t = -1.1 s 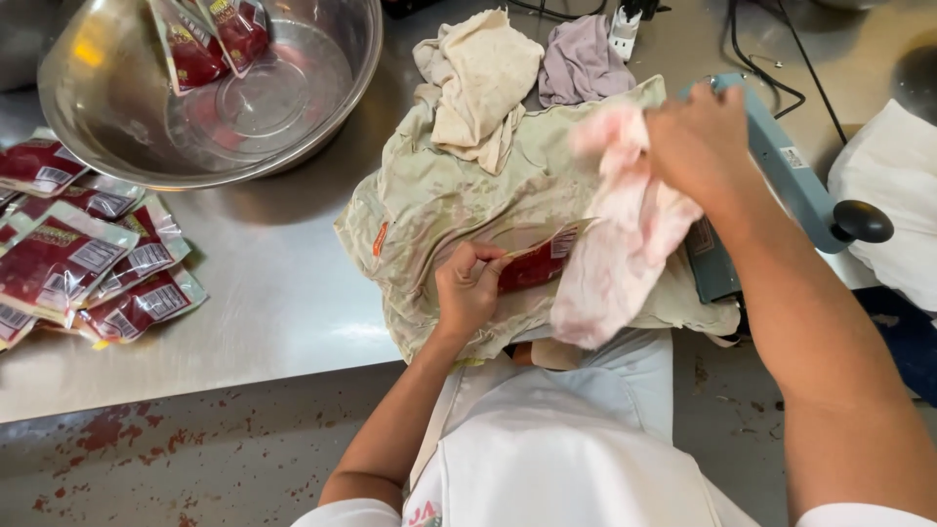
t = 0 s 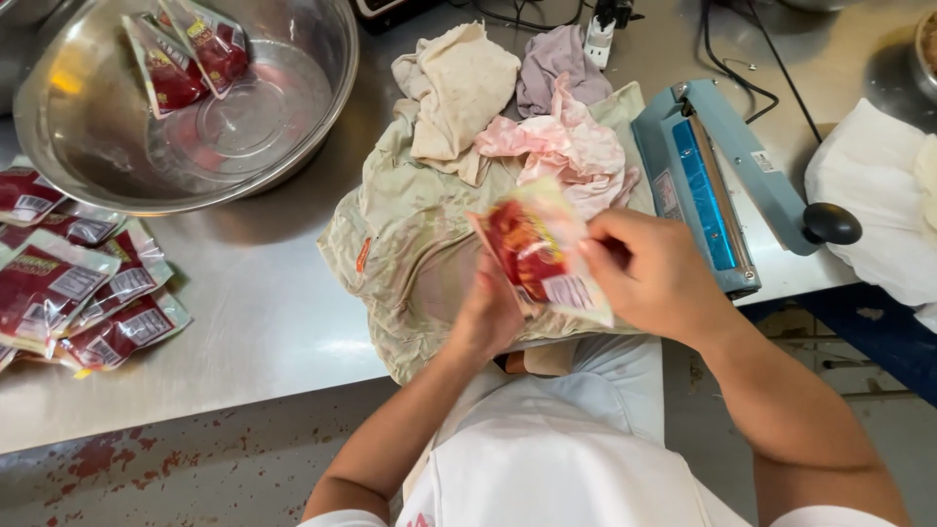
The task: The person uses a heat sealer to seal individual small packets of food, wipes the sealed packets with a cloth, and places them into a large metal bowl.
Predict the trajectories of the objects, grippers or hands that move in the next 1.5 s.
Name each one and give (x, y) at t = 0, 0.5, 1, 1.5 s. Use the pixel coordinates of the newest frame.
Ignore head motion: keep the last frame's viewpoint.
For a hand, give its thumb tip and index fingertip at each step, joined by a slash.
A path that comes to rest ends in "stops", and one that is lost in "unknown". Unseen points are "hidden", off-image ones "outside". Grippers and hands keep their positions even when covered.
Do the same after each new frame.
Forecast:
red food packet: (539, 253) (705, 266) (678, 194) (670, 193)
blue heat sealer arm with black knob: (756, 171) (756, 171) (756, 171) (733, 178)
left hand: (491, 271)/(520, 221) (676, 271)/(667, 249) (664, 204)/(647, 186) (659, 203)/(642, 180)
right hand: (586, 248)/(591, 262) (756, 248)/(775, 270) (840, 122)/(810, 129) (768, 241)/(758, 218)

